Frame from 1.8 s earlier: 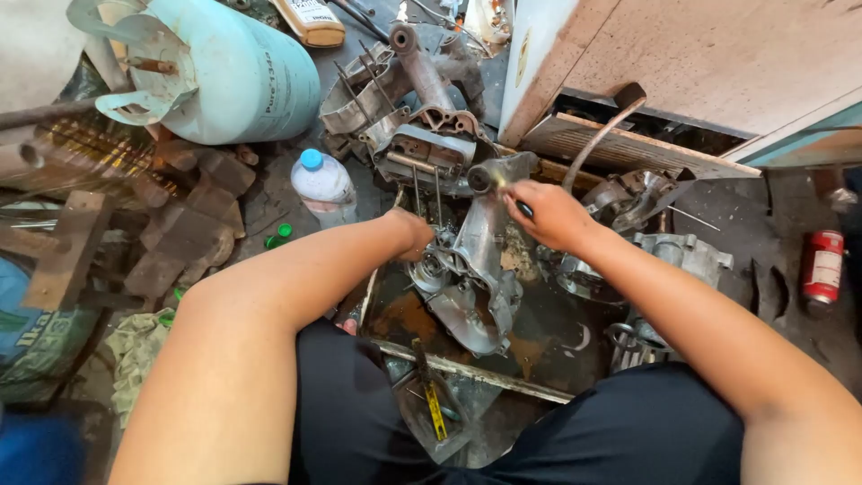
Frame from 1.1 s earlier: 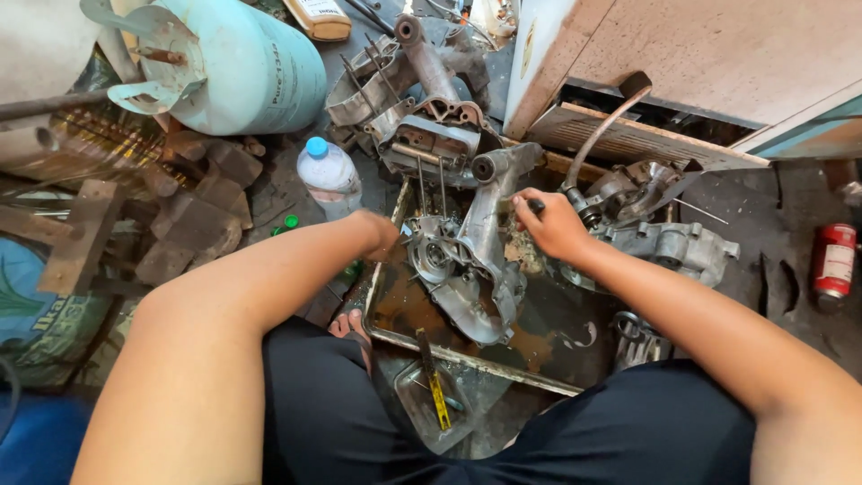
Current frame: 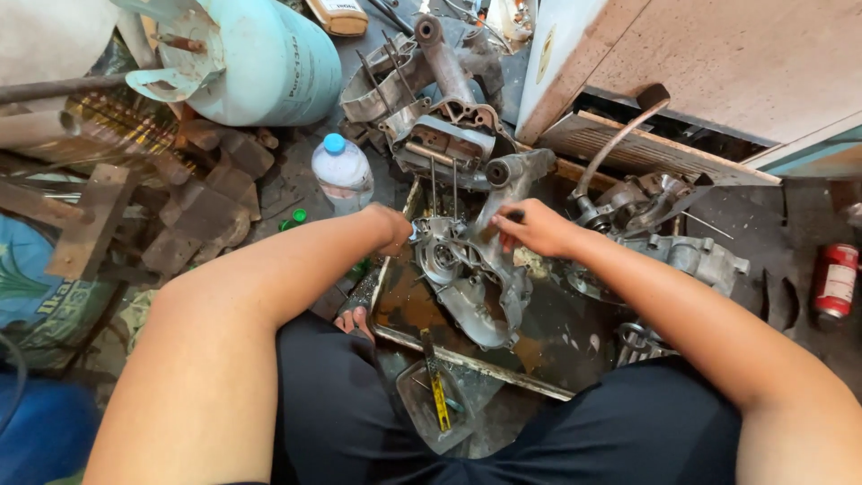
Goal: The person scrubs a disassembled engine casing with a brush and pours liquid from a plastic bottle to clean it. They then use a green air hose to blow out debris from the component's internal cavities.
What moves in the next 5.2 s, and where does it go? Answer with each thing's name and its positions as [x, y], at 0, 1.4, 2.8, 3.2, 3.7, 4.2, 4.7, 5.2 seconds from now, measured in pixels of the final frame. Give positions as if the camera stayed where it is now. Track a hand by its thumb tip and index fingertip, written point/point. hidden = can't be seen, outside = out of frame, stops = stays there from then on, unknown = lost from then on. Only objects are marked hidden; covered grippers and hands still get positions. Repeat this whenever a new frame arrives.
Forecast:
wooden paintbrush with black handle tip: [500, 222] [510, 217] [540, 186] [543, 170] [551, 179] [558, 177] [565, 161] [558, 180]
right hand: [497, 220]/[494, 233] [504, 220]/[511, 224] [547, 179]/[536, 182] [546, 166]/[535, 170] [556, 171]/[543, 176] [565, 168]/[549, 173] [575, 153]/[561, 160] [564, 166]/[550, 173]

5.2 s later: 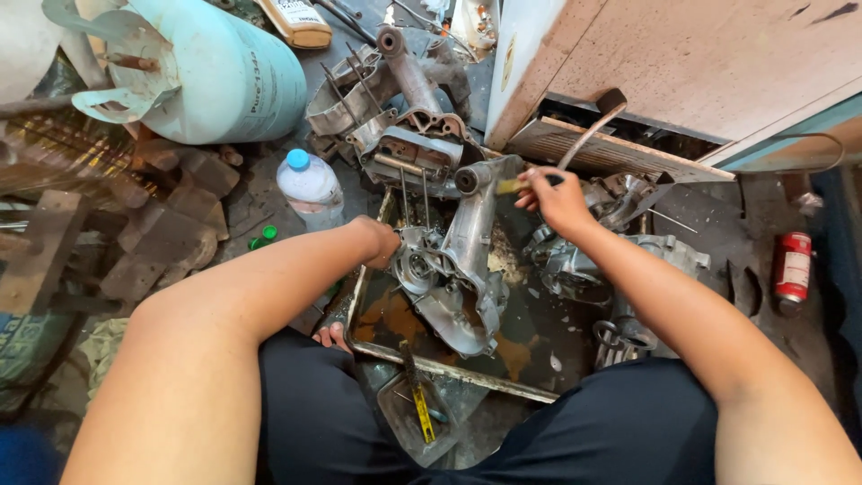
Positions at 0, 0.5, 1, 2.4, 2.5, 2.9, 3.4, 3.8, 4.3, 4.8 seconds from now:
wooden paintbrush with black handle tip: [525, 185] [519, 188] [507, 209] [524, 256] [524, 264] [490, 255] [463, 243] [512, 263] [533, 279] [531, 279]
left hand: [387, 261]/[381, 251] [386, 260]/[382, 251] [387, 261]/[381, 251] [430, 253]/[428, 245] [432, 254]/[428, 244] [426, 249]/[424, 239] [419, 247]/[418, 240] stops
right hand: [531, 170]/[518, 178] [516, 182]/[513, 185] [503, 204]/[500, 218] [543, 248]/[523, 249] [536, 252]/[520, 257] [482, 243]/[476, 251] [461, 234]/[458, 250] [521, 250]/[509, 260] [542, 267]/[529, 284] [538, 269]/[527, 277]

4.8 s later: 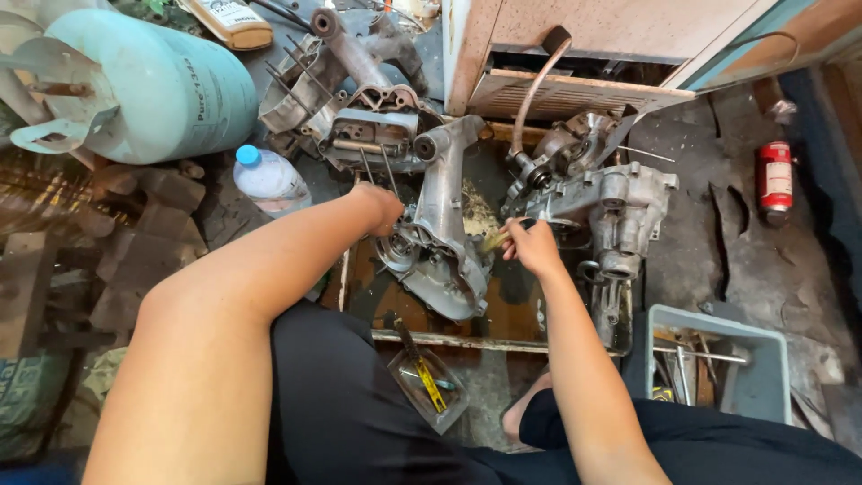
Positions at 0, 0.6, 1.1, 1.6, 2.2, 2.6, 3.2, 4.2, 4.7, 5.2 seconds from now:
wooden paintbrush with black handle tip: [505, 234] [498, 246] [503, 222] [493, 226] [496, 246] [508, 238] [519, 245] [518, 250] [509, 238] [507, 231]
right hand: [510, 223]/[502, 233] [502, 226]/[496, 243] [509, 209]/[495, 219] [500, 207]/[492, 226] [502, 228]/[493, 241] [510, 229]/[501, 237] [529, 235]/[516, 240] [515, 241]/[517, 256] [517, 226]/[503, 234] [503, 228]/[501, 246]

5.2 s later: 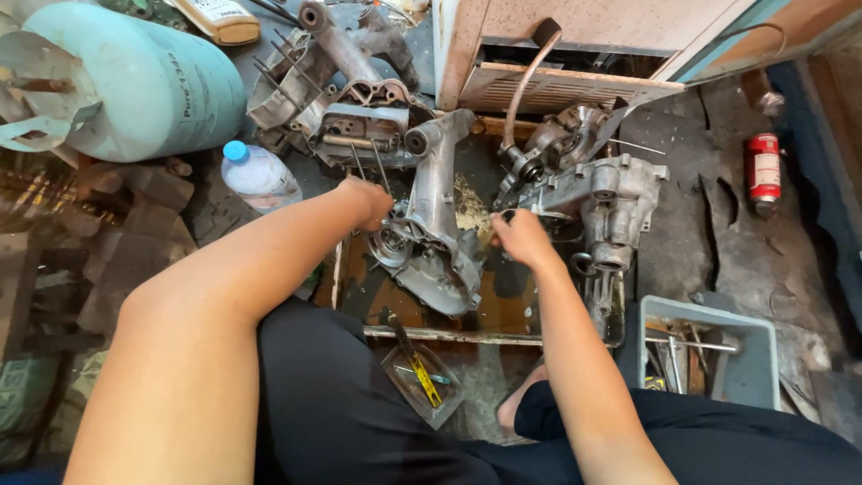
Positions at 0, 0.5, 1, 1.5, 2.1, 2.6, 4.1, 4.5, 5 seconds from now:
wooden paintbrush with black handle tip: [497, 226] [480, 238] [478, 239] [481, 239] [488, 229] [488, 225] [480, 234] [473, 247] [480, 236]
right hand: [493, 224]/[492, 241] [474, 237]/[484, 257] [472, 238]/[482, 262] [477, 238]/[481, 255] [496, 210]/[483, 227] [494, 208]/[485, 221] [471, 222]/[470, 240] [468, 239]/[468, 260] [480, 222]/[476, 246]

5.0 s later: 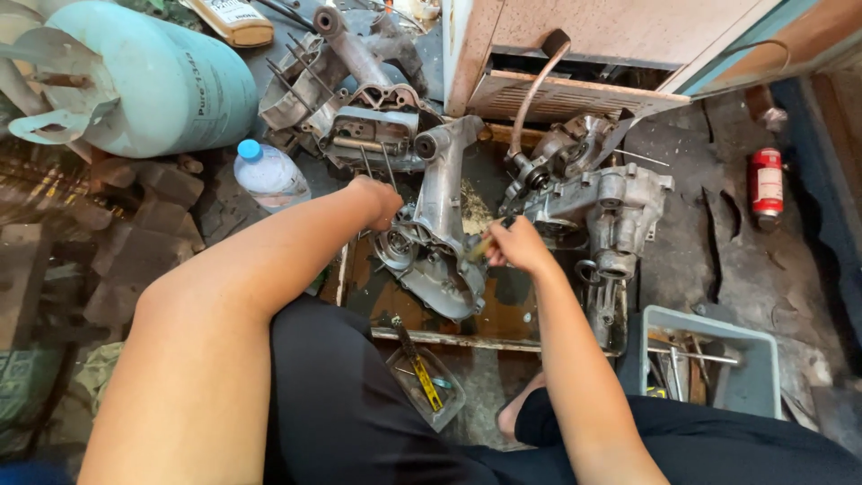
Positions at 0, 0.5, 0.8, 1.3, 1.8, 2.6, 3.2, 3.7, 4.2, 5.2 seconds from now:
wooden paintbrush with black handle tip: [489, 238] [501, 235] [509, 241] [497, 238] [508, 238] [506, 227] [287, 274] [267, 271] [261, 183] [351, 216]
clear plastic bottle with blue cap: [272, 176] [272, 176] [272, 176] [272, 176] [272, 176] [272, 176] [272, 176] [269, 193] [324, 170] [338, 272]
left hand: [388, 221]/[384, 212] [387, 221]/[385, 212] [389, 221]/[387, 213] [388, 221]/[386, 215] [389, 222]/[384, 216] [394, 240]/[393, 226] [280, 291]/[269, 282] [255, 287]/[250, 276] [278, 186]/[290, 205] [361, 240]/[346, 242]
right hand: [489, 225]/[485, 249] [513, 223]/[499, 231] [518, 234]/[506, 239] [509, 223]/[496, 232] [524, 224]/[510, 234] [508, 208]/[508, 220] [325, 225]/[311, 191] [263, 206]/[274, 175] [342, 144]/[351, 137] [357, 241]/[366, 245]

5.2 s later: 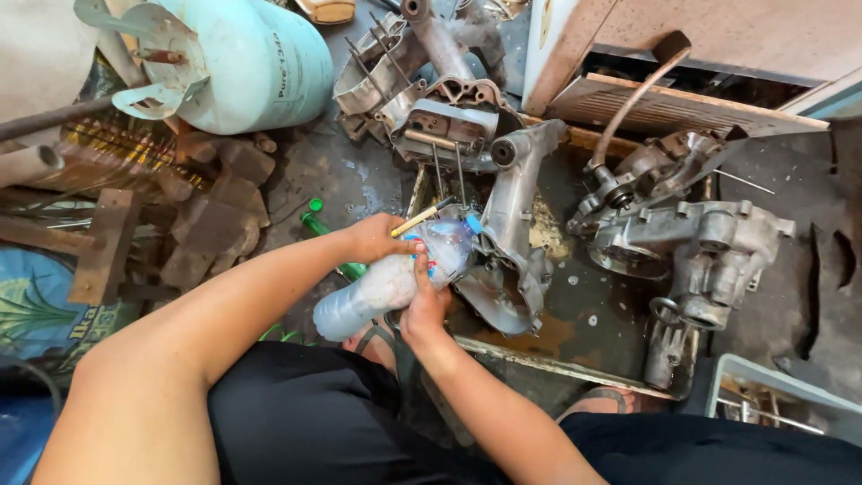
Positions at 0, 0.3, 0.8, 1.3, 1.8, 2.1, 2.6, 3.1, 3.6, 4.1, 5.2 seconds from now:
wooden paintbrush with black handle tip: [415, 221] [416, 218] [424, 213] [426, 211] [431, 211] [436, 210] [441, 212] [453, 214] [456, 213] [460, 208] [474, 178]
clear plastic bottle with blue cap: [396, 279] [390, 274] [403, 265] [405, 264] [412, 259] [409, 262] [409, 270] [412, 270] [421, 266] [424, 259] [445, 231]
left hand: [423, 248]/[406, 246] [417, 245]/[401, 242] [425, 243]/[408, 239] [428, 237]/[410, 237] [428, 240]/[412, 238] [436, 237]/[419, 236] [439, 237]/[422, 239] [447, 239]/[429, 240] [450, 237]/[435, 240] [454, 230]/[437, 234] [472, 200]/[456, 206]
right hand: [419, 250]/[426, 252] [417, 248]/[422, 253] [422, 241]/[428, 247] [425, 239]/[433, 243] [433, 231]/[444, 234] [439, 230]/[448, 234] [444, 230]/[451, 233] [455, 230]/[457, 234] [459, 224]/[461, 228] [462, 219]/[463, 221] [483, 188]/[481, 194]

